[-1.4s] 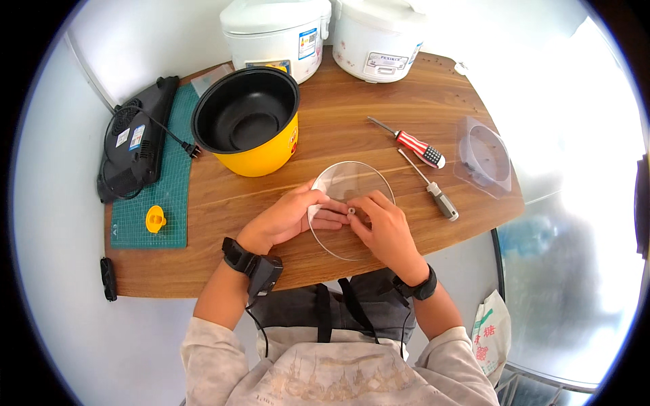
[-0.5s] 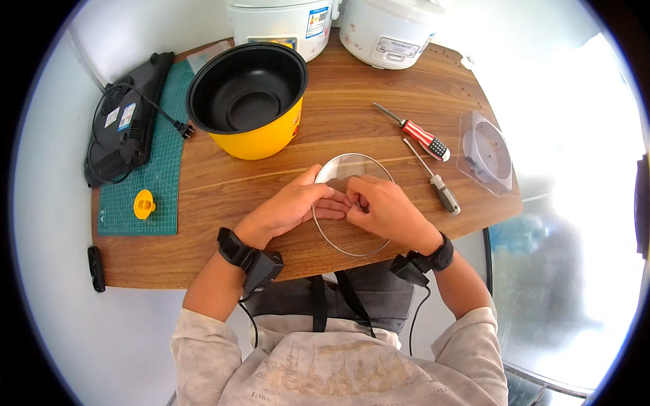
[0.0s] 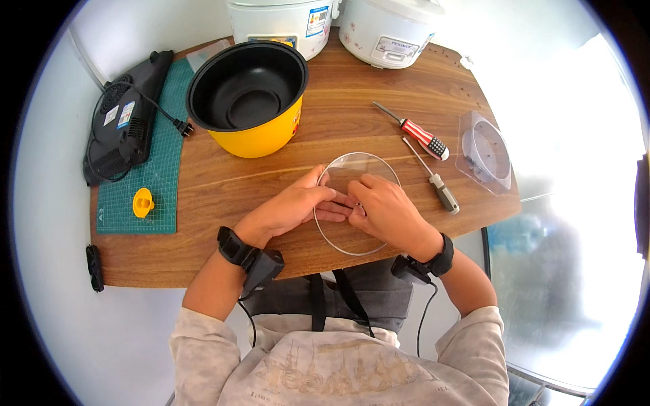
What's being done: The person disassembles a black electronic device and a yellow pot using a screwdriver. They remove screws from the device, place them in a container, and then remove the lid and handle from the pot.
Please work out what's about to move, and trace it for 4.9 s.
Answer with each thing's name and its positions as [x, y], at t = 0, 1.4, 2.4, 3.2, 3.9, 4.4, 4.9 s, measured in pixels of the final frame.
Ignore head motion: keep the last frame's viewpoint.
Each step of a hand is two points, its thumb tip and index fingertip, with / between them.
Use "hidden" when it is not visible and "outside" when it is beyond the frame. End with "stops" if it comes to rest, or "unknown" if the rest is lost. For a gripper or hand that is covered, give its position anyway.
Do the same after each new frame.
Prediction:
round glass pot lid: [357, 204] [355, 205] [357, 214] [359, 213] [360, 213] [357, 215] [359, 220]
left hand: [334, 191]/[339, 172] [334, 199]/[339, 183] [336, 208]/[332, 190] [341, 204]/[336, 189] [344, 201]/[343, 183] [339, 199]/[345, 180] [341, 201]/[343, 187]
right hand: [354, 211]/[357, 199] [364, 218]/[358, 205] [358, 222]/[357, 212] [362, 215]/[366, 205] [371, 215]/[367, 205] [372, 228]/[360, 213] [364, 232]/[362, 219]

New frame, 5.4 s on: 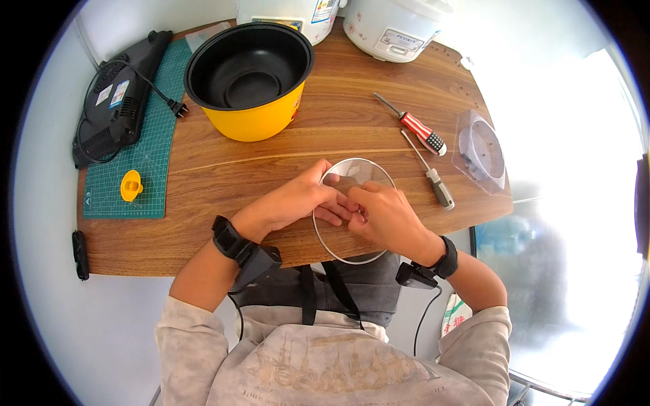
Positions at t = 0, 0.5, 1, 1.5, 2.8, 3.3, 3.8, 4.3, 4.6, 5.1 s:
round glass pot lid: [354, 211] [354, 215] [356, 207] [353, 210] [353, 210] [352, 211] [354, 197] [355, 177] [347, 173] [343, 171]
small white washer: hidden hidden [358, 206] hidden hidden [353, 213] [355, 196] [353, 177] [345, 174] [341, 171]
gray-handled screwdriver: [432, 174] [432, 174] [432, 174] [432, 174] [432, 174] [432, 174] [432, 174] [431, 174] [440, 178] [407, 217]
left hand: [338, 195]/[337, 181] [341, 194]/[339, 182] [341, 192]/[346, 171] [336, 174]/[342, 179] [339, 182]/[344, 181] [338, 182]/[342, 180] [335, 180]/[340, 167] [326, 169]/[328, 154] [325, 156]/[323, 153] [322, 154]/[319, 150]
right hand: [356, 218]/[357, 206] [357, 220]/[359, 213] [366, 212]/[362, 201] [367, 225]/[357, 214] [350, 214]/[354, 202] [359, 221]/[354, 206] [376, 210]/[375, 195] [431, 189]/[442, 174] [434, 193]/[445, 181] [409, 232]/[418, 214]

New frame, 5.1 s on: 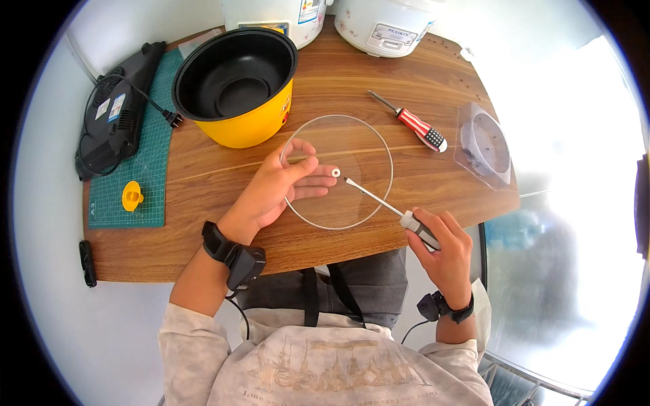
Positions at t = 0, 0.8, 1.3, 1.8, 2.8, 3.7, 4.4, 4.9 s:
round glass pot lid: [336, 173] [332, 169] [334, 185] stops
small white washer: [336, 173] [330, 169] [334, 185] [335, 189] [331, 187] hidden [132, 189] hidden
gray-handled screwdriver: [405, 217] [391, 216] [397, 220] [402, 202] [396, 211] [413, 200] [420, 186] [419, 187]
left hand: [315, 157]/[312, 152] [311, 157]/[307, 150] [319, 167]/[312, 160] [319, 174]/[303, 148] [314, 173]/[311, 140] [310, 188]/[308, 184] [123, 198]/[122, 195] [165, 191]/[165, 184]
right hand: [409, 233]/[416, 214] [394, 231]/[402, 214] [400, 235]/[408, 219] [413, 217]/[416, 199] [402, 221]/[404, 210] [414, 213]/[418, 203] [425, 196]/[430, 186] [424, 199]/[430, 188]

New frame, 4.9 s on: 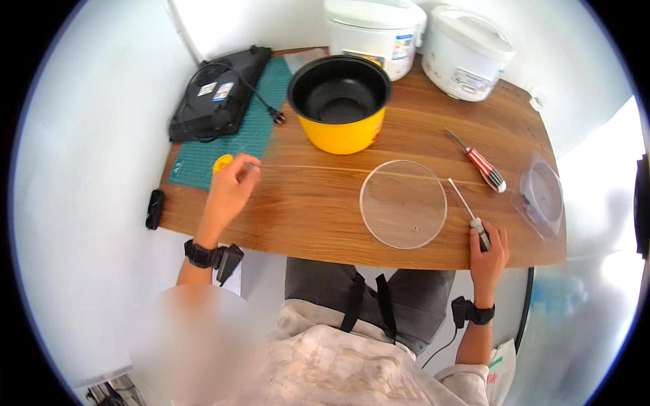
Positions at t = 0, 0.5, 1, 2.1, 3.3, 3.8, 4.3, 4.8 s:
round glass pot lid: [403, 204] [409, 205] [310, 211] [195, 177] [200, 177] stops
gray-handled screwdriver: [474, 220] [474, 220] [477, 222] [474, 222] [470, 220] [496, 221] [474, 213] [461, 182]
yellow pot with black interior: [339, 105] [339, 105] [339, 105] [339, 105] [338, 100] [374, 158] [395, 188] [383, 193]
left hand: [258, 170]/[258, 165] [371, 197]/[367, 192] [261, 215]/[265, 208] [182, 204]/[186, 206] [370, 117]/[352, 113] [309, 94]/[335, 106] [345, 152]/[364, 155] [347, 190]/[353, 163]
right hand: [477, 232]/[484, 223] [475, 233]/[483, 220] [478, 236]/[484, 223] [477, 235]/[483, 223] [471, 233]/[480, 222] [484, 231]/[493, 224] [459, 213]/[457, 185] [444, 189]/[437, 167]

